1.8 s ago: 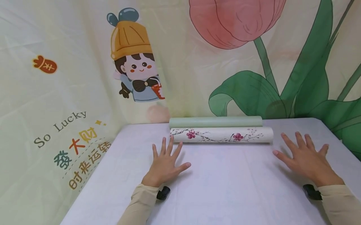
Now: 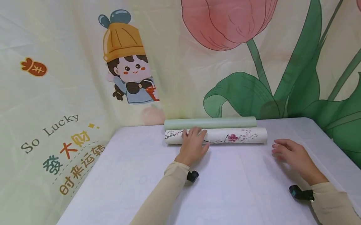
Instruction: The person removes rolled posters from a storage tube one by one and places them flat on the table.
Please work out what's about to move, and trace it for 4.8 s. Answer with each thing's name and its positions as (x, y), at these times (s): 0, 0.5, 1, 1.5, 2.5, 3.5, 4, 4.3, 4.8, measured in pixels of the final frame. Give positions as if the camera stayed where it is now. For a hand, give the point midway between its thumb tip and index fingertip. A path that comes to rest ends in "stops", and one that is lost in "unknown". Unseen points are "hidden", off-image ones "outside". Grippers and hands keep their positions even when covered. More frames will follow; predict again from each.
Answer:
white storage tube with plum blossom print: (216, 136) (216, 136) (216, 136) (216, 137) (214, 136) (211, 142) (209, 144) stops
left hand: (198, 137) (201, 135) (196, 135) (196, 136) (196, 135) (189, 141) (186, 142) stops
right hand: (263, 141) (262, 141) (259, 140) (255, 131) (246, 136) (245, 141) (245, 144) stops

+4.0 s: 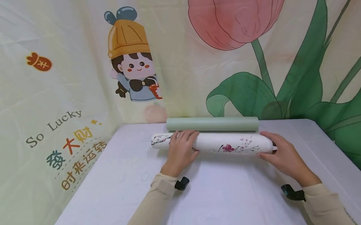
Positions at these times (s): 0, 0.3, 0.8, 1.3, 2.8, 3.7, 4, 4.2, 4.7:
white storage tube with plum blossom print: (212, 142) (211, 143) (210, 143) (205, 144) (203, 141) (202, 142) (206, 145) (207, 146) (211, 149)
left hand: (189, 141) (188, 142) (189, 141) (191, 141) (186, 138) (187, 140) (190, 143) (191, 143) (195, 146)
right hand: (248, 144) (247, 145) (247, 145) (242, 146) (239, 146) (244, 148) (249, 144) (252, 144) (248, 147)

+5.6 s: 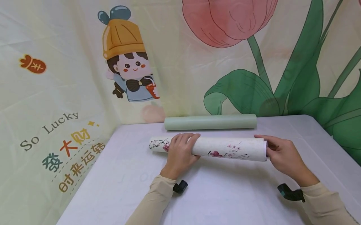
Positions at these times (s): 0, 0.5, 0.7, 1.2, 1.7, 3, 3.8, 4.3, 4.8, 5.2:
white storage tube with plum blossom print: (207, 148) (203, 145) (203, 145) (203, 144) (200, 143) (197, 141) (202, 143) stops
rolled white poster: (265, 151) (263, 147) (264, 147) (266, 146) (266, 143) (267, 134) (273, 132) (279, 130) (284, 129) (286, 129)
right hand: (246, 142) (249, 142) (250, 142) (252, 141) (257, 138) (253, 136) (257, 132) (268, 128) (255, 132) (260, 131)

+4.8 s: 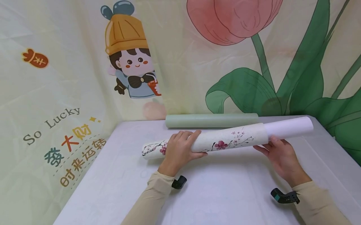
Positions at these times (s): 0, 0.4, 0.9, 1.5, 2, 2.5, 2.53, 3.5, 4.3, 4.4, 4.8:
rolled white poster: (286, 128) (289, 128) (294, 126) (300, 127) (305, 125) (308, 128) (308, 128) (314, 128) stops
right hand: (257, 131) (262, 130) (272, 126) (262, 130) (269, 128) (271, 128) (272, 128) (289, 125) (305, 123) stops

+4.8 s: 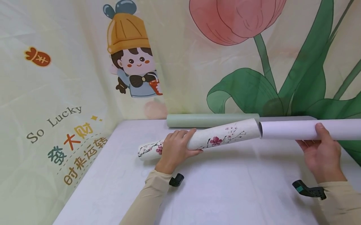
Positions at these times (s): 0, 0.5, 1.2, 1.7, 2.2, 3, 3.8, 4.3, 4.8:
white storage tube with plum blossom print: (199, 139) (198, 139) (196, 139) (188, 136) (173, 133) (145, 137) (127, 142) (119, 145) (117, 148)
rolled white poster: (319, 130) (317, 131) (312, 131) (306, 132) (297, 135) (297, 135) (294, 136) (293, 138) (291, 139)
left hand: (189, 140) (188, 140) (187, 139) (181, 136) (167, 133) (143, 133) (127, 139) (119, 143) (117, 145)
right hand: (308, 125) (305, 125) (301, 125) (295, 126) (285, 127) (286, 128) (282, 129) stops

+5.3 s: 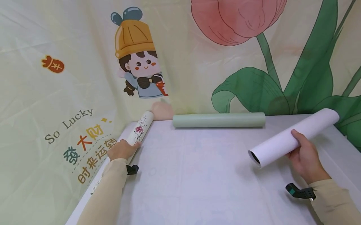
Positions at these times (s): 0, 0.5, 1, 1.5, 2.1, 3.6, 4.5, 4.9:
rolled white poster: (296, 137) (293, 138) (289, 139) (279, 141) (262, 147) (250, 138) (244, 147) (242, 148)
left hand: (125, 146) (124, 144) (129, 136) (170, 133) (204, 146) (226, 153) (231, 158) (230, 155)
right hand: (284, 128) (281, 130) (276, 130) (267, 132) (249, 137) (243, 137) (236, 143) (233, 146)

